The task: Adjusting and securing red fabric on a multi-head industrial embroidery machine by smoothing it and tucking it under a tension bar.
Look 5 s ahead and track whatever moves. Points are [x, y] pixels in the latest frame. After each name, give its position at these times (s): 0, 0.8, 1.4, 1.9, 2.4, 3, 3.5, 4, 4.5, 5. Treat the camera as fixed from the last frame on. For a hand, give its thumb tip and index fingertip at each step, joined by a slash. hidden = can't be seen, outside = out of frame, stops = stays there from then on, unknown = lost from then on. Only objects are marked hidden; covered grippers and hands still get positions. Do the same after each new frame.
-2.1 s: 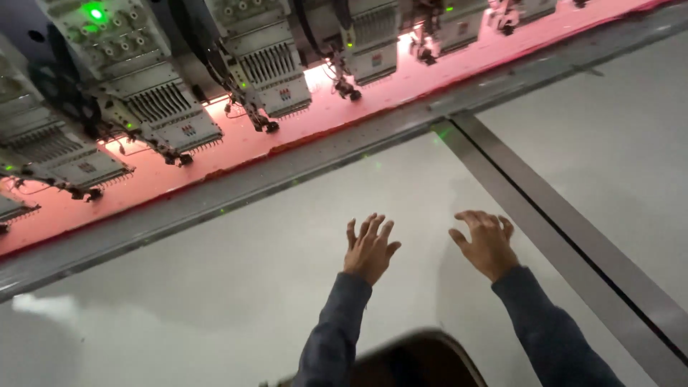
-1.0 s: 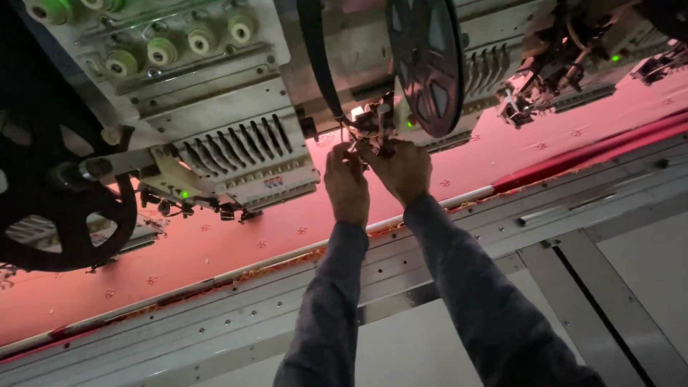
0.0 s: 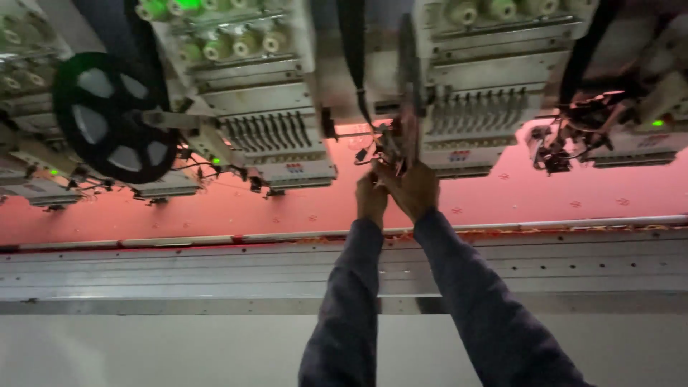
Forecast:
left hand: [386, 178]/[390, 168] [373, 194]/[371, 188] [346, 171]/[350, 163] [329, 192]/[336, 182] [327, 184]/[336, 178] [237, 213]/[245, 209] [207, 205]/[216, 198] [184, 207]/[194, 202] [62, 226]/[78, 218] [62, 220]/[73, 209]
right hand: [376, 166]/[397, 180] [417, 180]/[444, 165] [331, 154]/[359, 183] [319, 158]/[347, 177] [316, 154]/[350, 167] [236, 215]/[249, 214] [178, 184]/[188, 205] [169, 189]/[188, 196] [31, 225]/[57, 232] [24, 210]/[61, 212]

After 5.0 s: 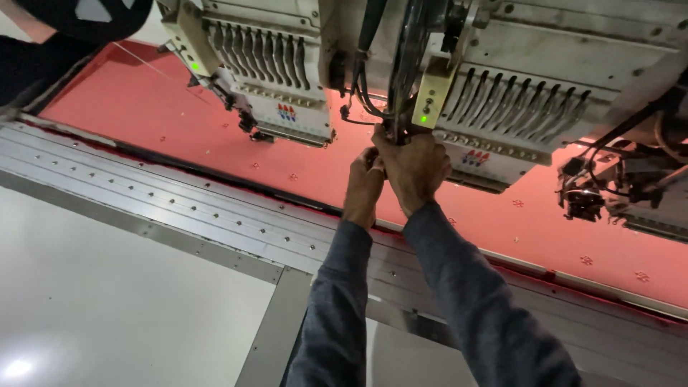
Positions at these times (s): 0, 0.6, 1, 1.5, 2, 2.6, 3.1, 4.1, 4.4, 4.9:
black fabric clamp strip: [204, 175] [204, 175] [204, 175] [204, 175] [204, 175] [198, 160] [202, 150] [163, 208] stops
black fabric clamp strip: [312, 206] [312, 206] [312, 206] [312, 206] [312, 206] [312, 206] [312, 206] [317, 216] [314, 212] [302, 232]
left hand: [382, 156]/[390, 145] [255, 132]/[263, 126] [210, 110]/[214, 106] [206, 86]/[215, 68] [189, 104]/[207, 77] [200, 157]/[194, 148] [196, 151]/[193, 156] [272, 212]/[286, 205] [278, 212]/[290, 198] [284, 240]/[280, 225]
right hand: [374, 130]/[396, 147] [298, 172]/[316, 176] [208, 107]/[229, 123] [213, 96]/[216, 113] [224, 104]/[227, 110] [202, 158]/[230, 154] [209, 148]/[234, 156] [302, 223]/[322, 215] [297, 219]/[321, 216] [289, 247]/[307, 246]

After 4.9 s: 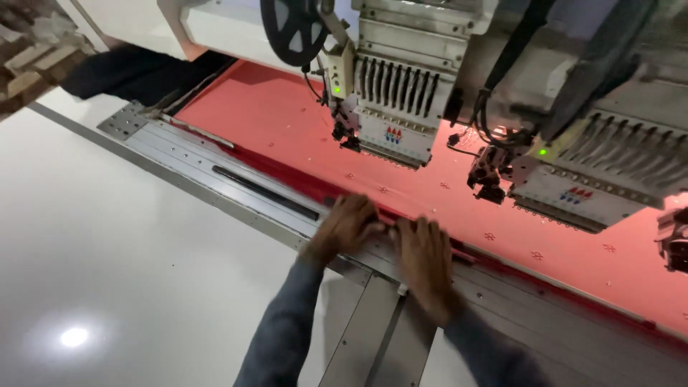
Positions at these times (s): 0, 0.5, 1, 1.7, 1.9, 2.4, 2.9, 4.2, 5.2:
black fabric clamp strip: [389, 227] [372, 244] [372, 244] [372, 244] [372, 244] hidden hidden hidden hidden
silver fabric clamp strip: [532, 274] [522, 270] [562, 284] hidden hidden hidden hidden hidden hidden
silver fabric clamp strip: hidden hidden hidden hidden outside outside [686, 301] hidden hidden
left hand: [379, 229]/[373, 217] [494, 270]/[487, 252] [511, 275]/[517, 262] outside [650, 314]/[650, 309] outside [665, 279]/[625, 281] outside outside
right hand: [390, 232]/[402, 235] [534, 286]/[549, 272] [580, 294]/[583, 289] outside outside outside outside outside outside

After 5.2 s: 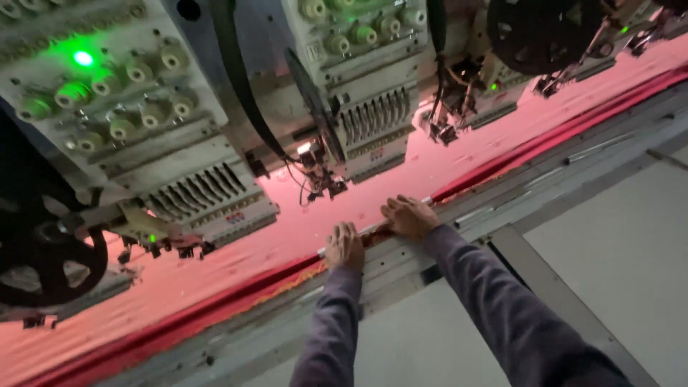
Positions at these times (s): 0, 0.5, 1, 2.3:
silver fabric clamp strip: [373, 228] [376, 228] [396, 252] hidden
left hand: [364, 237]/[351, 233] [364, 229]/[350, 235] [367, 286]/[373, 267] outside
right hand: [383, 225]/[388, 216] [382, 231]/[388, 217] [405, 253]/[404, 241] outside

